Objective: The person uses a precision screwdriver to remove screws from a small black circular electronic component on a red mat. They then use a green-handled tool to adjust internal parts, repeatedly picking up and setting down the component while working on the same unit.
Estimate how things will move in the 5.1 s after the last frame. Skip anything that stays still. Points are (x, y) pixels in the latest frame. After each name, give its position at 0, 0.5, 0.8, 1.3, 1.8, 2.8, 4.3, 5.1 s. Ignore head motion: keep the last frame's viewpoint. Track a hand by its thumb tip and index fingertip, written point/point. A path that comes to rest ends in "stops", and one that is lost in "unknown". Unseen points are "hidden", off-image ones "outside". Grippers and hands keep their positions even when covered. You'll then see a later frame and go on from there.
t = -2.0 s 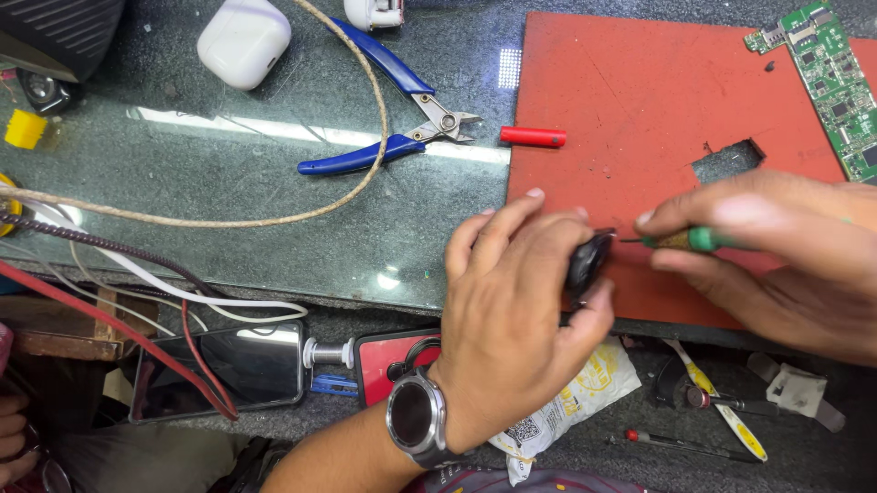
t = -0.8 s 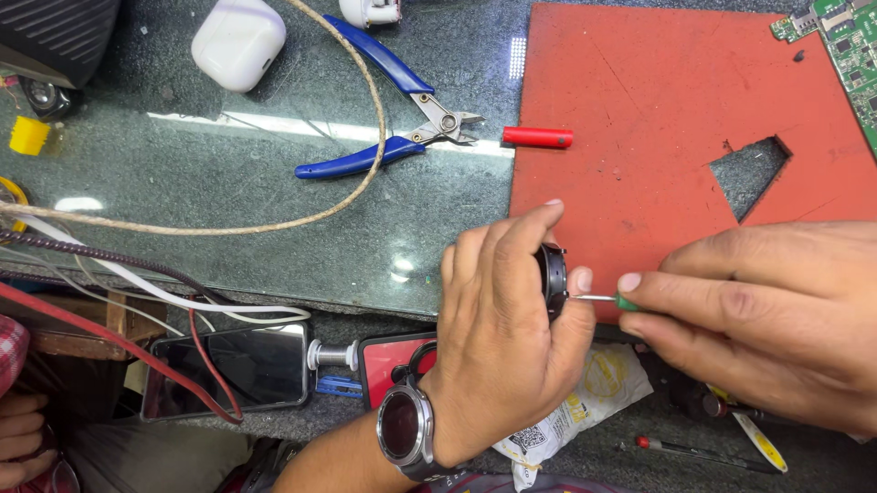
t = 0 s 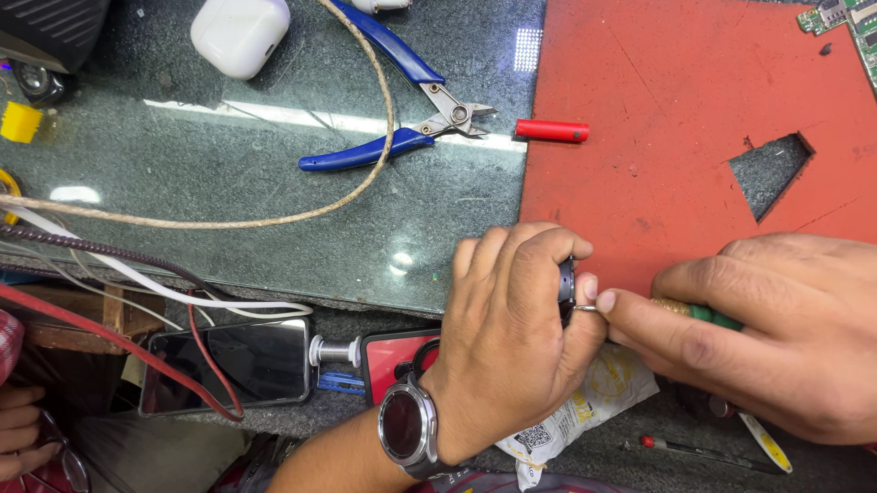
black round smartwatch body: (566, 288) (579, 291) (584, 297) (568, 285) (551, 272) (593, 306) (597, 287) (587, 268)
green-handled screwdriver: (689, 314) (606, 306) (636, 287) (690, 252) (747, 216) (757, 161) stops
left hand: (598, 287)/(573, 247) (600, 297)/(582, 242) (602, 290)/(585, 248) (599, 300)/(601, 268) (594, 289)/(561, 236) (591, 332)/(575, 302) (603, 328)/(579, 266) (607, 325)/(589, 226)
right hand: (659, 367)/(608, 304) (648, 334)/(622, 286) (623, 340)/(611, 295) (635, 350)/(621, 329) (668, 222)/(662, 201) (642, 325)/(636, 272) (745, 242)/(758, 180) (648, 302)/(642, 266)

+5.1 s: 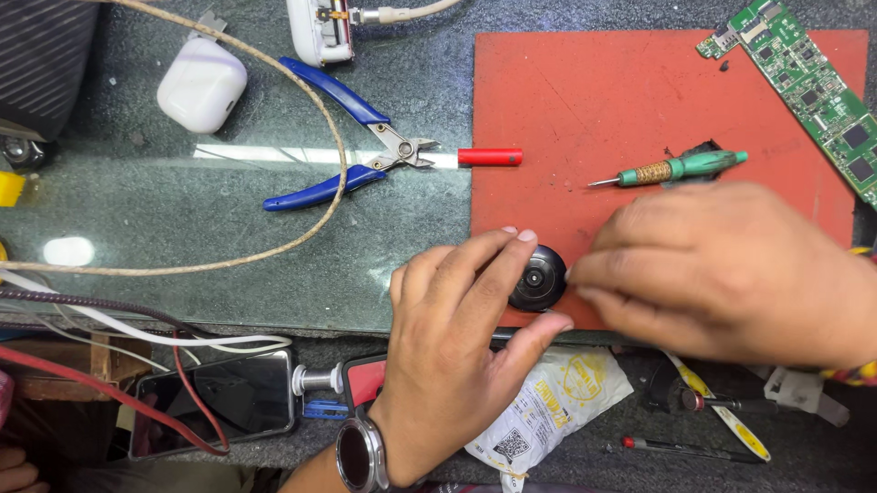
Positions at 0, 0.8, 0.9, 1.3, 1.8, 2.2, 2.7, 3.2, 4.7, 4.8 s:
black round smartwatch body: (534, 278) (513, 270) (513, 270) (523, 269) (524, 269) (522, 274) (534, 275) stops
green-handled screwdriver: (674, 168) (669, 178) (670, 180) (746, 55) (658, 97) (664, 117) (713, 137) (734, 166) (652, 305) (650, 300)
left hand: (561, 330)/(529, 240) (512, 322)/(532, 251) (526, 319)/(538, 260) (531, 324)/(551, 281) (541, 324)/(554, 283) (544, 316)/(525, 253) (548, 317)/(518, 243) (550, 318)/(533, 257) stops
right hand: (598, 305)/(587, 273) (688, 209)/(658, 149) (689, 199)/(659, 150) (746, 90)/(699, 62) (670, 141)/(647, 119) (682, 125)/(645, 105) (680, 149)/(686, 102) (721, 181)/(724, 150) (624, 321)/(622, 284) (620, 318)/(620, 270)

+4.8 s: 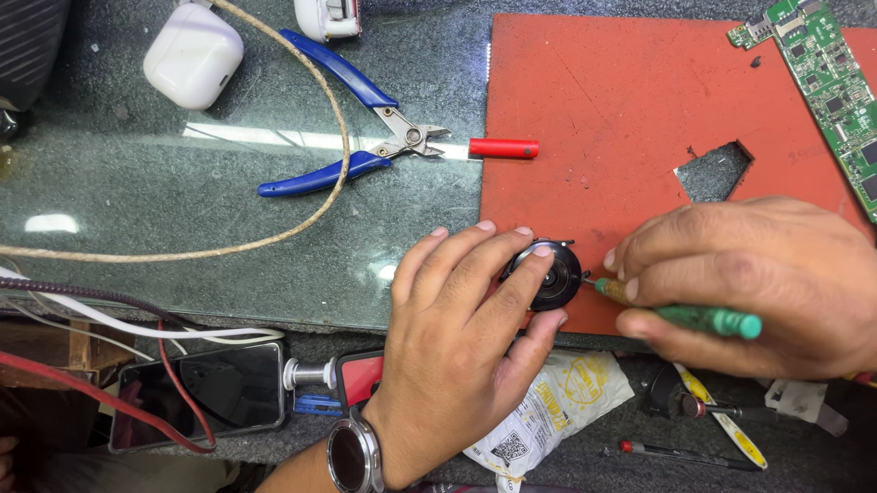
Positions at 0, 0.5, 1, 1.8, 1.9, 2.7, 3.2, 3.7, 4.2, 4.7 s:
green-handled screwdriver: (669, 308) (673, 284) (664, 296) (630, 304) (628, 298) (745, 268) (701, 166) (644, 163) (645, 175) (645, 175)
left hand: (553, 325)/(543, 256) (556, 326)/(544, 254) (554, 321)/(530, 229) (554, 318)/(528, 225) (552, 320)/(526, 225) (545, 324)/(517, 234) (551, 323)/(525, 236) (560, 322)/(543, 267) (566, 328)/(539, 248) (553, 309)/(538, 258)
right hand: (631, 324)/(636, 275) (640, 307)/(653, 270) (643, 321)/(645, 281) (620, 335)/(605, 295) (618, 326)/(605, 285) (682, 289)/(693, 284) (650, 184)/(662, 146) (647, 148)/(669, 57) (759, 66)/(770, 40) (791, 131)/(832, 71)

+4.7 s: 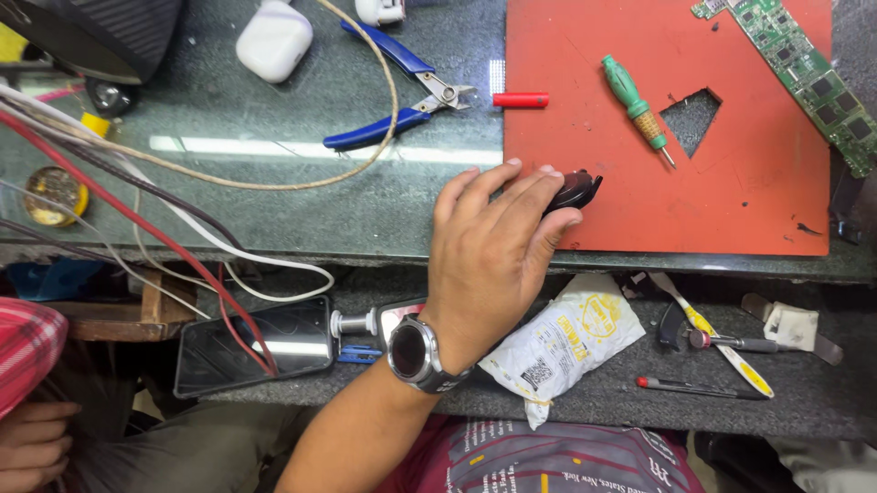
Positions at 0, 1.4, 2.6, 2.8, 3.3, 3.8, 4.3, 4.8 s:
black round smartwatch body: (570, 193) (591, 193) (595, 195) (600, 193) (578, 348) (594, 338) (581, 316) (559, 229)
left hand: (571, 218)/(556, 178) (300, 381)/(290, 376) (273, 326)/(256, 309) (304, 335)/(293, 330) (568, 395)/(544, 320) (581, 371)/(569, 300) (593, 363)/(570, 281) (568, 266)/(535, 211)
right hand: (754, 80)/(780, 29) (617, 209)/(605, 184) (608, 209)/(610, 179) (608, 209)/(619, 176) (605, 351)/(594, 305) (606, 363)/(633, 350) (592, 347)/(615, 329) (614, 322)/(621, 310)

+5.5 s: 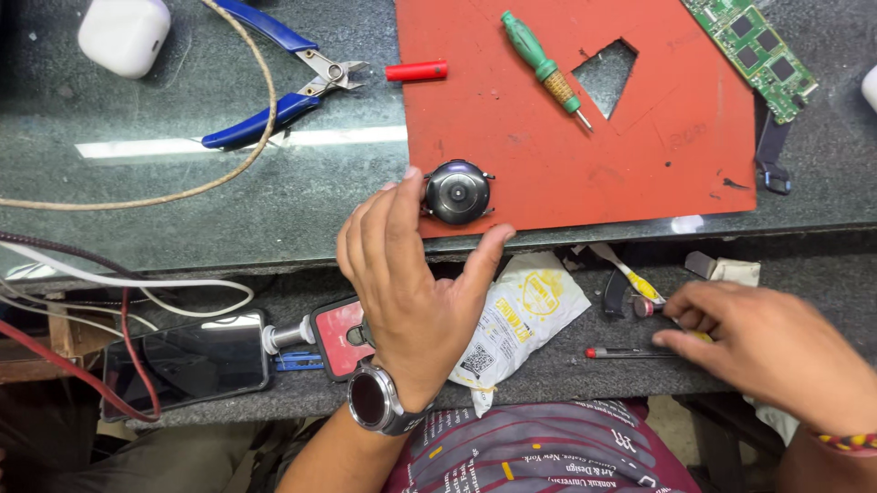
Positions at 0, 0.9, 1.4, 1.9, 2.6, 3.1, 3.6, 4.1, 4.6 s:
black round smartwatch body: (458, 192) (471, 169) (466, 168) (473, 174) (472, 175) (484, 181) stops
gray precision screwdriver with red cap: (671, 310) (671, 310) (671, 310) (676, 303) (682, 296) (765, 240) (581, 79) (578, 82) (575, 86)
left hand: (494, 232)/(412, 176) (455, 204)/(431, 115) (498, 199)/(434, 113) (481, 216)/(446, 128) (490, 213)/(450, 133) (504, 216)/(480, 157) (507, 218)/(489, 169) stops
right hand: (657, 334)/(678, 315) (617, 363)/(605, 337) (619, 379)/(614, 363) (624, 361)/(607, 327) (690, 320)/(695, 288) (731, 269)/(736, 230) (593, 122)/(611, 76) (592, 117)/(610, 71) (583, 116)/(587, 88)

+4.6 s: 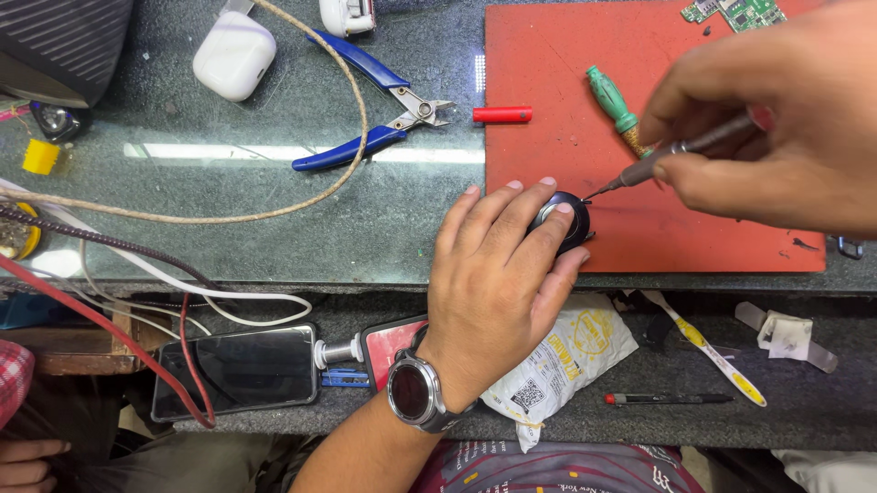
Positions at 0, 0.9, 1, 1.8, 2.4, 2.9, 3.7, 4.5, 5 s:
gray precision screwdriver with red cap: (681, 153) (670, 159) (671, 155) (649, 200) (623, 213) (604, 223) (668, 215) (646, 199) (629, 237)
left hand: (578, 259)/(566, 211) (579, 259)/(564, 209) (578, 260)/(563, 211) (536, 230)/(530, 207) (520, 254)/(527, 184) (569, 259)/(530, 163) (564, 265)/(558, 213) (551, 240)/(541, 196) (548, 244)/(539, 192)
right hand: (660, 171)/(665, 144) (655, 195)/(632, 155) (648, 198)/(626, 150) (642, 222)/(625, 199) (593, 249)/(578, 225) (621, 243)/(608, 212) (655, 241)/(650, 212) (646, 228)/(634, 211) (587, 244)/(569, 203)

